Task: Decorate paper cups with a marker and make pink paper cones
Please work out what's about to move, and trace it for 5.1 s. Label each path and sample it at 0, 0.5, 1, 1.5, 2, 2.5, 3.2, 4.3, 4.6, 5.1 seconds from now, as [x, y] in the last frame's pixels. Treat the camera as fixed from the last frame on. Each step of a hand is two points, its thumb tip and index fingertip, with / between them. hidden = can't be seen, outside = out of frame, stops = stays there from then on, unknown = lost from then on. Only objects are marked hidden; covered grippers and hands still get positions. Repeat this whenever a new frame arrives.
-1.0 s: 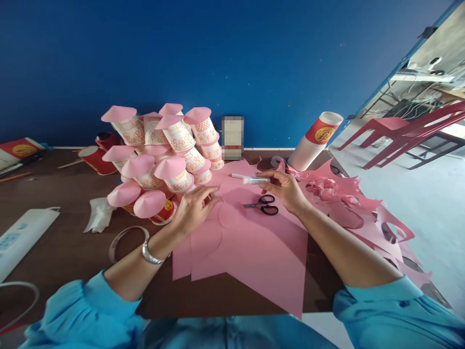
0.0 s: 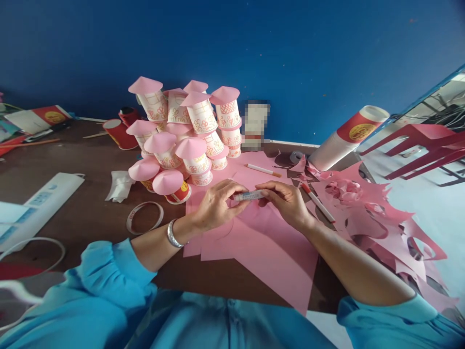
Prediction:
left hand: [247, 197]/[245, 196] [247, 199]/[246, 197] [247, 200]/[247, 198] [245, 199]/[245, 197] [244, 201]/[243, 198] [246, 202]/[245, 199] [245, 201]/[245, 197] [238, 214]/[236, 214] stops
right hand: [259, 191]/[254, 189] [260, 185]/[267, 207] [261, 186]/[267, 206] [262, 185]/[266, 205] [270, 199]/[269, 199] [258, 205]/[253, 187] [256, 199]/[251, 198] [250, 193]/[251, 193] [246, 195]/[247, 195] [246, 193]/[248, 193]

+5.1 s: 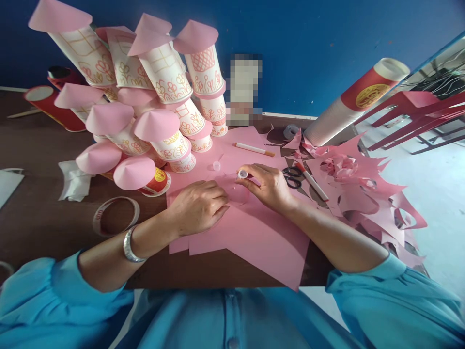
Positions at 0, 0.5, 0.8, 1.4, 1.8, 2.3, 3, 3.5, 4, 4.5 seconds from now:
white glue stick: [243, 175] [247, 173] [237, 179] [243, 170] [237, 179] [247, 170] [242, 175] [242, 171] [265, 156] [227, 188]
left hand: [227, 203]/[225, 204] [226, 202]/[224, 205] [226, 202]/[224, 205] [226, 203]/[223, 205] [225, 202]/[223, 204] [225, 202]/[222, 205] [225, 202]/[222, 205] [225, 203]/[222, 205] [225, 199]/[223, 200] [233, 193]/[231, 184]
right hand: [234, 179]/[237, 178] [240, 175]/[241, 174] [230, 182]/[234, 182] [237, 172]/[241, 172] [231, 182]/[235, 182] [238, 174]/[241, 174] [236, 178]/[238, 176] [234, 175]/[237, 174] [272, 154]/[267, 150] [240, 185]/[233, 191]

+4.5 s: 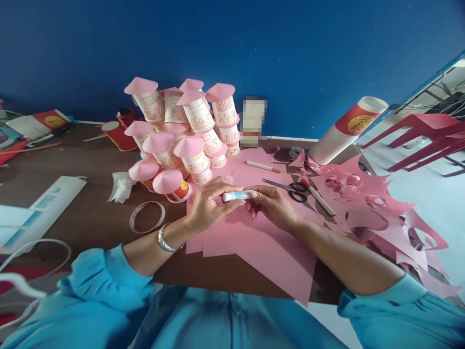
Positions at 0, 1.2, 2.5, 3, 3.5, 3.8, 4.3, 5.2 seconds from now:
white glue stick: [238, 196] [235, 196] hidden [272, 186] stops
left hand: [243, 200]/[242, 192] [241, 199]/[240, 192] [243, 209]/[239, 182] [241, 209]/[239, 185] [242, 209]/[240, 184] [239, 208]/[239, 185] [238, 189]/[236, 184] [237, 192]/[229, 200]
right hand: [249, 193]/[243, 199] [248, 197]/[246, 193] [255, 201]/[257, 200] [251, 204]/[257, 197] [254, 200]/[258, 195] [256, 200]/[256, 200] [259, 198]/[254, 201] [244, 197]/[251, 202]

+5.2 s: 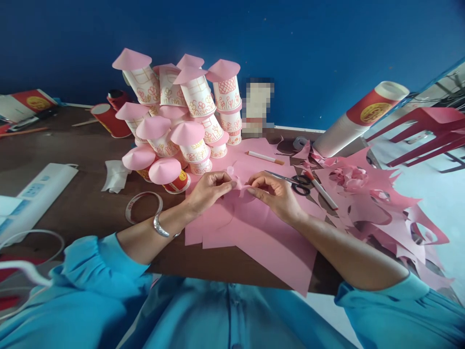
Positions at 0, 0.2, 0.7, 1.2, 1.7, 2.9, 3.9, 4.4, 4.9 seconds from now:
left hand: [239, 184]/[230, 192] [242, 189]/[235, 197] [245, 190]/[237, 201] [243, 192]/[233, 202] [252, 192]/[232, 202] [246, 186]/[238, 195] [250, 191]/[240, 200] [247, 190]/[236, 198] [242, 184]/[233, 196]
right hand: [247, 188]/[253, 194] [242, 189]/[254, 195] [243, 186]/[253, 193] [242, 190]/[254, 185] [240, 194]/[251, 187] [237, 198]/[239, 179] [240, 194]/[242, 177] stops

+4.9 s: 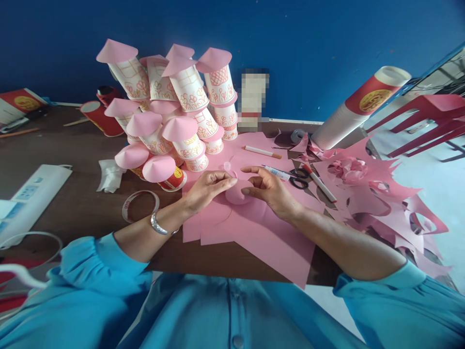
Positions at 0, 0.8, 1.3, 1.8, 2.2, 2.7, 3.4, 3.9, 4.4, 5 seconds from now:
pink paper circle / cone: [238, 190] [240, 186] [233, 181] [233, 181] [234, 181] [237, 179] [240, 191] [239, 192] [237, 181] [239, 176]
left hand: [238, 180]/[230, 192] [236, 177]/[225, 186] [229, 170]/[225, 175] [232, 171]/[227, 179] [231, 170]/[226, 178] [230, 170]/[225, 177] [243, 183]/[235, 191] [241, 182]/[235, 191] [232, 171]/[225, 179] [231, 171]/[225, 177]
right hand: [238, 190]/[240, 172] [239, 189]/[240, 170] [245, 194]/[232, 185] [240, 198]/[232, 195] [250, 196]/[244, 202] [246, 184]/[252, 152] [235, 191]/[240, 165] [235, 194]/[240, 165] [246, 177]/[245, 162] [255, 170]/[252, 158]

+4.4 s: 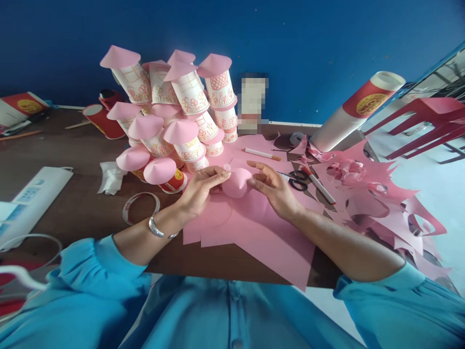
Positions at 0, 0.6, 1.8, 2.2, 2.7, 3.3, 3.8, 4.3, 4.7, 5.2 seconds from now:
pink paper circle / cone: [237, 183] [239, 178] [198, 198] [187, 203] [181, 207] stops
left hand: [232, 173]/[225, 181] [231, 173]/[225, 179] [190, 205]/[185, 201] [177, 210]/[174, 206] [161, 223]/[161, 211] [248, 243]/[257, 218] [251, 213]/[251, 211] [264, 230]/[269, 210] [261, 231]/[265, 215] [253, 229]/[271, 230]
right hand: [246, 179]/[245, 164] [255, 172]/[252, 160] [247, 184]/[243, 184] [248, 184]/[243, 184] [247, 184]/[243, 184] [247, 185]/[240, 178] [248, 174]/[245, 175] [246, 177]/[247, 180] [243, 184]/[243, 186] [240, 194]/[240, 199]

